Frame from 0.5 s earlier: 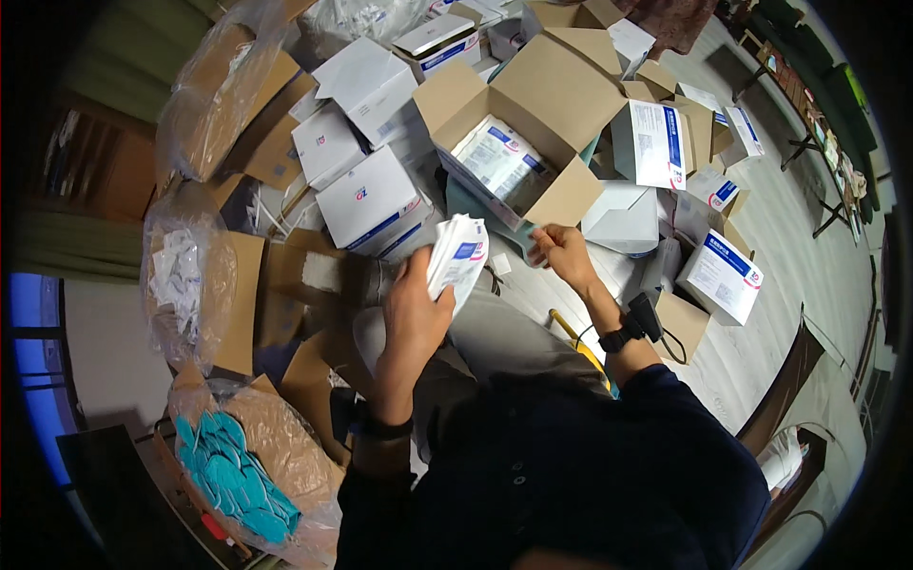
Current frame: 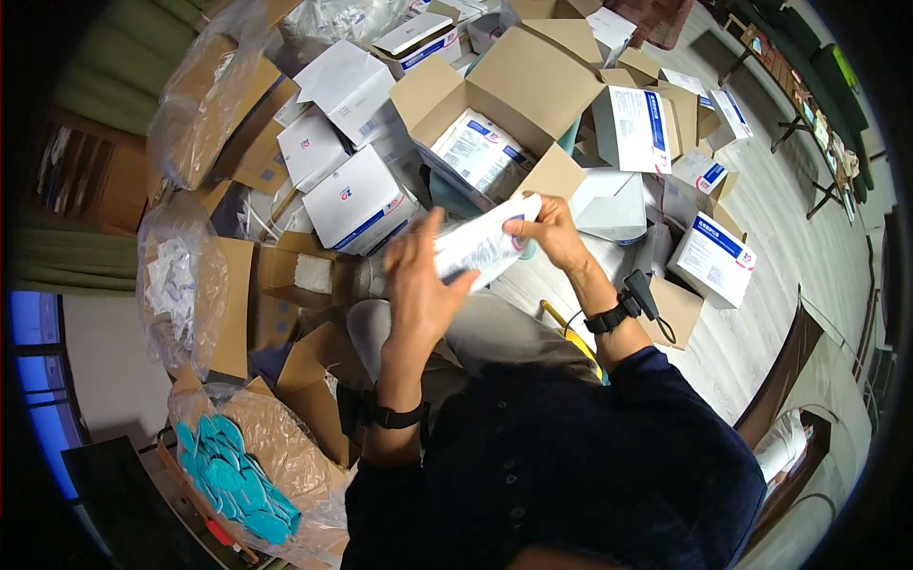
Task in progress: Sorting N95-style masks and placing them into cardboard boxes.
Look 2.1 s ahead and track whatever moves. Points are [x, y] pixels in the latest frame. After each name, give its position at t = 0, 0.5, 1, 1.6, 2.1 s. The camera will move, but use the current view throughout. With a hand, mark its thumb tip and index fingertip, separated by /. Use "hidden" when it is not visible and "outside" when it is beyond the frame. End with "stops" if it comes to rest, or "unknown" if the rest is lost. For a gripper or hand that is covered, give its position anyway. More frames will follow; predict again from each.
stack of white mask packets: [484, 244] [486, 238] [506, 174] [449, 297] [451, 301]
left hand: [464, 272]/[434, 214] [466, 251]/[436, 210] [453, 243]/[435, 207] [443, 283]/[426, 261] [443, 292]/[425, 268]
right hand: [505, 227]/[505, 217] [519, 212]/[519, 196] [547, 150]/[546, 141] [451, 253]/[449, 226] [454, 256]/[457, 242]

